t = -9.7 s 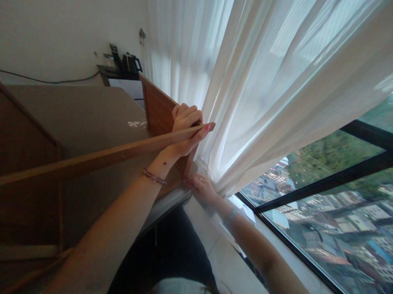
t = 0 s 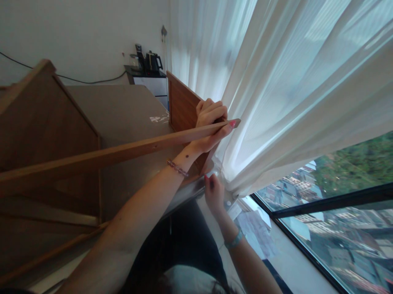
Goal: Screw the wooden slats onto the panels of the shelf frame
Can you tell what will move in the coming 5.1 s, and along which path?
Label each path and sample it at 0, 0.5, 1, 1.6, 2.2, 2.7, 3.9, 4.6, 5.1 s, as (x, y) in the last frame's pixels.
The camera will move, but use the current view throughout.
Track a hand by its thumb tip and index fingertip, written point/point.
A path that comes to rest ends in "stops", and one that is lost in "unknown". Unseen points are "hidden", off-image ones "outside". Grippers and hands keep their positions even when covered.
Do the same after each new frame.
right hand: (206, 177)/(207, 185) (204, 172)/(207, 178) (206, 174)/(209, 179) (206, 176)/(211, 180) (207, 171)/(204, 178) (206, 176)/(203, 181) (208, 174)/(211, 172) (209, 176)/(207, 176) (207, 177)/(204, 178)

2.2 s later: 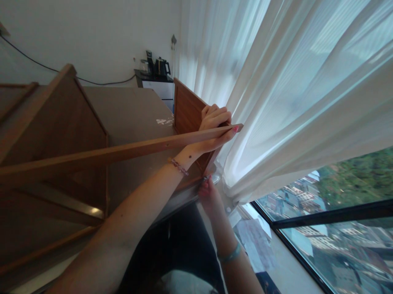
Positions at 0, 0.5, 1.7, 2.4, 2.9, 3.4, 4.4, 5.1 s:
small metal hex key: (205, 179) (202, 183) (207, 179) (208, 179) (207, 178) (205, 180) (204, 183) (207, 187)
left hand: (241, 129)/(227, 130) (235, 147)/(231, 129) (236, 145)/(231, 131) (237, 143)/(230, 130) (237, 145)/(230, 131) (236, 142)/(231, 130) stops
right hand: (209, 174)/(206, 181) (207, 179)/(205, 184) (210, 176)/(212, 175) (210, 179)/(208, 179) (208, 180)/(205, 181) (208, 180)/(207, 182) (209, 177)/(204, 182) (205, 189)/(204, 180)

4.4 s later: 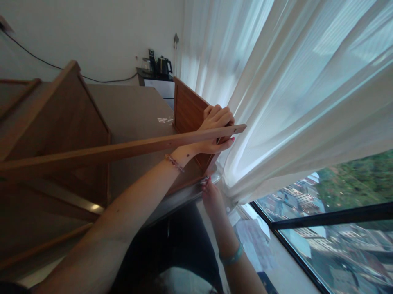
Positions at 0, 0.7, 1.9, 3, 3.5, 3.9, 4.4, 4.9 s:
right hand: (209, 177)/(205, 182) (205, 189)/(204, 180) (212, 175)/(213, 174) (208, 180)/(208, 187) stops

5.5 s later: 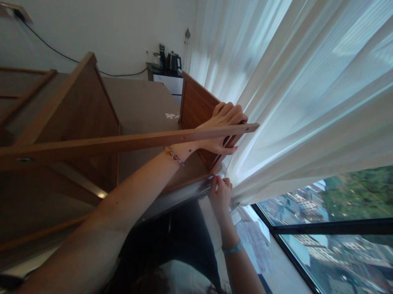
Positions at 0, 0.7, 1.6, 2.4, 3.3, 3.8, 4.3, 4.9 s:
left hand: (238, 153)/(245, 129) (239, 153)/(245, 129) (236, 146)/(243, 128) stops
right hand: (214, 178)/(211, 183) (217, 181)/(212, 185) (221, 181)/(219, 187) (218, 180)/(217, 180) (217, 179)/(217, 180) (216, 177)/(214, 178) (218, 179)/(215, 179) (219, 177)/(216, 184)

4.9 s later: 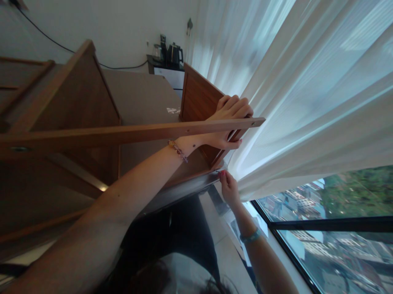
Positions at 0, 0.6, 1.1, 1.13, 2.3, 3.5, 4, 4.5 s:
right hand: (221, 173)/(217, 180) (221, 175)/(218, 177) (217, 176)/(216, 179) (217, 176)/(216, 179) (217, 174)/(212, 176) (216, 181)/(209, 176) (216, 172)/(230, 160) (215, 172)/(221, 174)

